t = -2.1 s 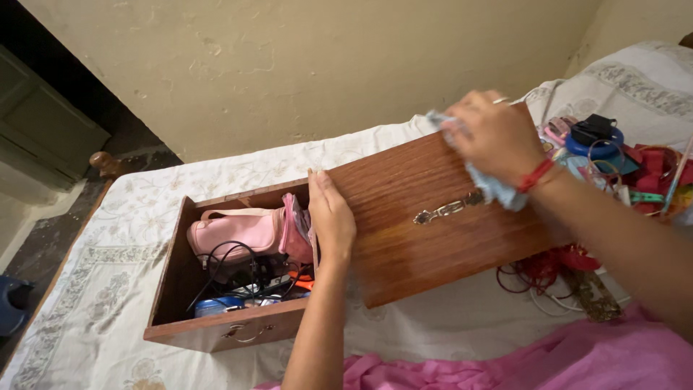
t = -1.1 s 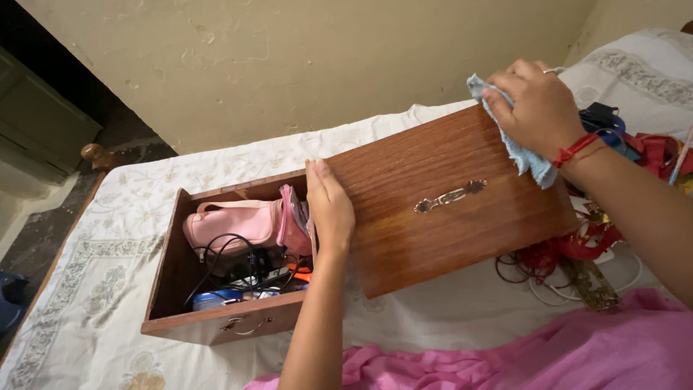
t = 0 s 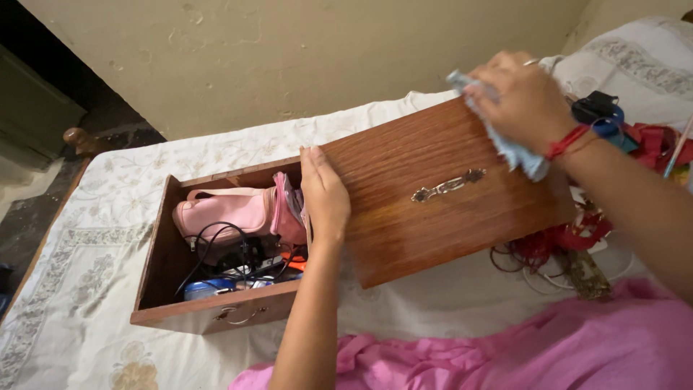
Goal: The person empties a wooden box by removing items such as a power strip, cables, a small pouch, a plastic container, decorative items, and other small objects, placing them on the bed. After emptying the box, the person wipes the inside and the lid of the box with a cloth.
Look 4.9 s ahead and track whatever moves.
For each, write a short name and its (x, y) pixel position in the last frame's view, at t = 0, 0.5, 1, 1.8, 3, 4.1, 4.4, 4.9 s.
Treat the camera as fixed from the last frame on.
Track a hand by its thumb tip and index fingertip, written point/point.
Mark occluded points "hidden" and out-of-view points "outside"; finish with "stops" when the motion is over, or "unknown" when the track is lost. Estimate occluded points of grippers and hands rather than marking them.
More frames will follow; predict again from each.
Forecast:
light blue cloth: (502, 139) (496, 144) (366, 174) (464, 156) (445, 155) (443, 157) (364, 179) (496, 136)
right hand: (465, 91)/(469, 82) (462, 91)/(466, 86) (323, 149)/(322, 134) (431, 102)/(437, 93) (411, 113)/(417, 104) (409, 116)/(414, 111) (319, 157)/(317, 142) (458, 95)/(463, 85)

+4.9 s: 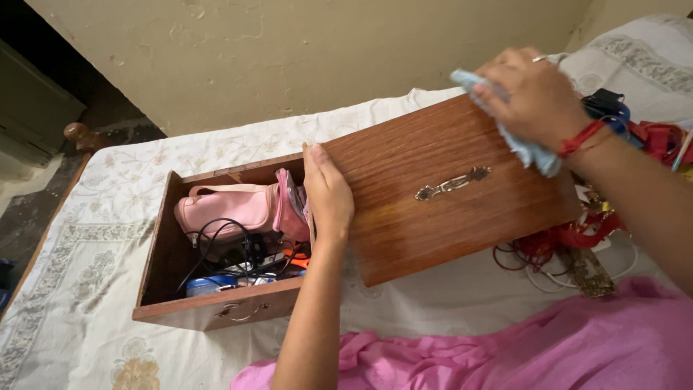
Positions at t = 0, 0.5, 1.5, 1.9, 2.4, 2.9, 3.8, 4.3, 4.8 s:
light blue cloth: (511, 132) (404, 171) (493, 145) (376, 177) (537, 125) (407, 163) (489, 148) (394, 177) (533, 128)
right hand: (473, 90)/(477, 80) (359, 138)/(360, 124) (456, 100)/(461, 90) (333, 153)/(331, 137) (508, 76)/(512, 68) (362, 136)/(360, 121) (459, 97)/(460, 89) (354, 143)/(352, 128) (504, 81)/(506, 76)

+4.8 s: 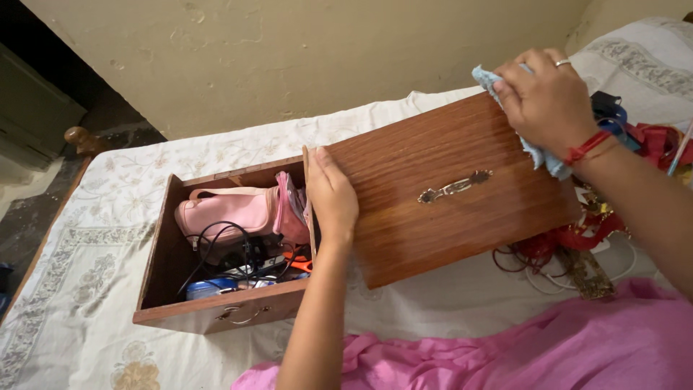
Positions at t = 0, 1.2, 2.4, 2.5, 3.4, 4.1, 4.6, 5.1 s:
light blue cloth: (524, 130) (532, 124) (506, 132) (482, 147) (519, 130) (376, 155) (499, 138) (442, 147)
right hand: (494, 85)/(497, 79) (510, 73)/(514, 71) (485, 81)/(487, 74) (459, 93)/(460, 84) (496, 79)/(498, 74) (337, 151)/(331, 134) (471, 89)/(473, 84) (414, 117)/(413, 104)

